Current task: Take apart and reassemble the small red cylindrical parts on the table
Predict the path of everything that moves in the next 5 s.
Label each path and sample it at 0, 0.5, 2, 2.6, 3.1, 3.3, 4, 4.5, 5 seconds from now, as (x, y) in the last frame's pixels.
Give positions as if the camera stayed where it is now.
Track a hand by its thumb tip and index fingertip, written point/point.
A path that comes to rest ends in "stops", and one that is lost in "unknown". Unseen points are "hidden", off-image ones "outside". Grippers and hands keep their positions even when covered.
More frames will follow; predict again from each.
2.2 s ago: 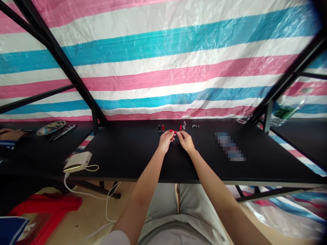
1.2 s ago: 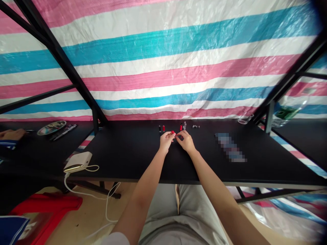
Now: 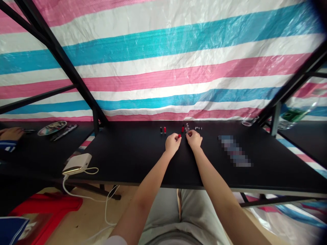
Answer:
small red cap: (179, 136) (182, 132) stops
small red cap: (165, 129) (165, 129) (175, 132) (176, 133) (173, 131) (172, 131) (182, 134) stops
small clear tube: (165, 133) (165, 133) (179, 133) (180, 134) (178, 136) (182, 134) (188, 135) stops
left hand: (181, 138)/(180, 138) (183, 133)/(183, 133) (173, 129)/(172, 132) (177, 132)/(178, 134) (176, 132)/(174, 133) (175, 131)/(174, 133) (184, 135)/(184, 135) (184, 136)/(183, 136) (178, 139)/(177, 140)
right hand: (188, 134)/(188, 134) (188, 134)/(188, 132) (182, 135)/(181, 134) (182, 135)/(181, 137) (180, 137)/(181, 137) (185, 137)/(185, 137) (189, 135)/(189, 136) (188, 135)/(189, 136) (186, 136)/(187, 138)

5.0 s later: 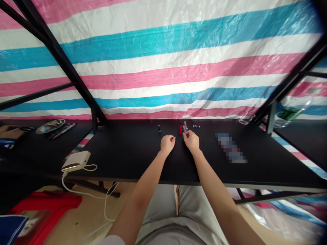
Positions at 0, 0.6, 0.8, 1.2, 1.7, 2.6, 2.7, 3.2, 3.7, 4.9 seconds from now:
small black cap: (159, 127) (158, 127) (163, 128) (171, 131) (171, 132) (172, 132) (177, 136) (179, 136) (179, 137) (176, 136)
small clear tube: (159, 131) (162, 128) (167, 131) (175, 133) (175, 135) (185, 135) (186, 135) (186, 135) (186, 135) (181, 136)
left hand: (176, 137)/(175, 138) (164, 130)/(160, 126) (165, 129)/(164, 129) (173, 134)/(174, 132) (172, 132)/(171, 131) (176, 134)/(173, 133) (180, 137)/(178, 136) (181, 138)/(181, 138) (180, 139)/(182, 134) (179, 135)/(179, 133)
right hand: (184, 134)/(185, 136) (177, 136)/(177, 138) (176, 135)/(175, 136) (177, 134)/(176, 137) (175, 135)/(175, 137) (185, 139)/(186, 138) (186, 138)/(187, 138) (186, 138)/(186, 138) (187, 138)/(187, 138) (180, 137)/(180, 138)

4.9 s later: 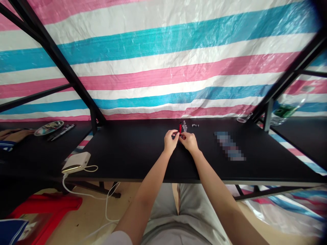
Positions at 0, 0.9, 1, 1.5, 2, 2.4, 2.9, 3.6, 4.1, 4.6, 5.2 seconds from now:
small red cap: (180, 131) (180, 131) (180, 131) (180, 131) (180, 131) (180, 131) (177, 133) (172, 131) (171, 131) (177, 131) (178, 131)
small black cap: (176, 135) (154, 130) stops
small clear tube: (185, 130) (185, 130) (185, 130) (185, 130) (185, 130) (185, 130) (185, 130) (177, 131) (177, 132) (179, 133) (181, 134)
small clear tube: (180, 135) hidden hidden hidden hidden (155, 133) stops
left hand: (179, 134)/(179, 132) (157, 131)/(155, 132) (156, 132)/(155, 132) (156, 133)/(155, 133) (159, 136)/(156, 137) (178, 136)/(180, 126) (175, 133)/(175, 133) (170, 133)/(168, 132) (168, 132)/(167, 131) (176, 138)/(175, 128) (176, 138)/(180, 132)
right hand: (180, 136)/(180, 137) (182, 136)/(180, 135) (182, 136)/(180, 135) (185, 135)/(183, 135) (185, 137)/(184, 135) (184, 136)/(183, 134) (185, 136)/(183, 133) (181, 134)/(180, 131) (180, 135)/(179, 131) (180, 134)/(180, 130) (180, 136)/(179, 134)

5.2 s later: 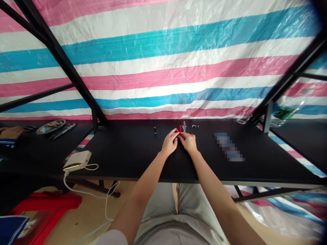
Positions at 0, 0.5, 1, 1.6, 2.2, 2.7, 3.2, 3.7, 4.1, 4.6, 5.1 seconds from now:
small red cap: (180, 129) (180, 129) (180, 129) (180, 129) (180, 129) (179, 129) (173, 132) (172, 131) (171, 130) (176, 132) (173, 132)
small red cap: (178, 131) (177, 133) (161, 131) (158, 130) stops
small clear tube: (184, 128) (184, 128) (184, 128) (184, 128) (184, 128) (184, 128) (184, 128) (177, 131) (177, 132) (178, 134) (176, 135)
small clear tube: (180, 134) (179, 136) (169, 135) (158, 133) stops
left hand: (176, 139)/(180, 132) (158, 133)/(161, 129) (151, 138)/(152, 133) (149, 137)/(151, 132) (177, 136)/(181, 125) (177, 132)/(179, 130) (171, 134)/(171, 132) (169, 133)/(169, 132) (168, 132)/(168, 130) (174, 137)/(175, 129) (166, 133)/(168, 129)
right hand: (180, 136)/(179, 134) (177, 137)/(177, 136) (160, 134)/(161, 134) (157, 134)/(158, 133) (186, 135)/(184, 132) (181, 136)/(182, 132) (180, 136)/(181, 132) (181, 136)/(180, 132) (180, 136)/(179, 132) (180, 136)/(179, 132) (175, 136)/(174, 135)

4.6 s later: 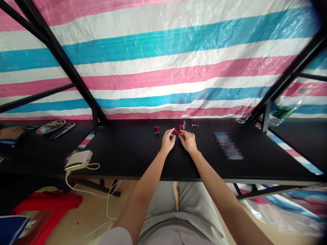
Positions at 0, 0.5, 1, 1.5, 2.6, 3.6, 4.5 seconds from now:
small red cap: (176, 131) (173, 132) (164, 129) stops
small red cap: (180, 127) (180, 127) (180, 127) (180, 127) (180, 127) (177, 132) (173, 132)
small clear tube: (179, 133) (176, 134) (164, 132) stops
small clear tube: (183, 126) (183, 126) (183, 126) (183, 126) (183, 126) (183, 126) (178, 131)
left hand: (174, 136)/(175, 128) (167, 132)/(169, 128) (156, 133)/(155, 129) (157, 135)/(156, 131) (173, 141)/(177, 137) (176, 132)/(176, 132) (171, 133)/(170, 132)
right hand: (180, 136)/(179, 131) (175, 135)/(175, 134) (164, 132)/(165, 132) (164, 133)/(165, 131) (185, 139)/(183, 138) (181, 133)/(183, 129) (181, 135)/(180, 133)

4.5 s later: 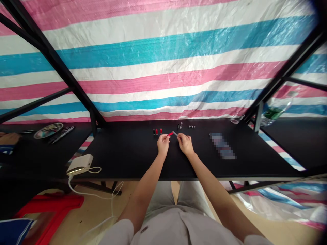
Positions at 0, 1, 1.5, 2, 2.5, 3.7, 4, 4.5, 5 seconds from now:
small red cap: (171, 135) (172, 134) (176, 135) (167, 131) stops
small black cap: (178, 127) (178, 127) (178, 127) (178, 127) (178, 127) (177, 126) (177, 125) (171, 129) (168, 129)
small clear tube: (175, 134) (176, 137) (171, 135) (167, 134) stops
left hand: (169, 136)/(168, 136) (172, 140)/(170, 130) (173, 142)/(175, 131) (161, 139)/(159, 134) (162, 139)/(160, 134) (177, 128)/(179, 124) (176, 126)/(178, 126) (171, 130)/(170, 129) (167, 131)/(165, 129)
right hand: (179, 138)/(177, 136) (179, 138)/(177, 133) (176, 137)/(175, 136) (167, 135)/(167, 134) (165, 135)/(166, 134) (181, 134)/(179, 130) (179, 132)/(178, 128) (179, 131)/(178, 130) (181, 128)/(181, 128)

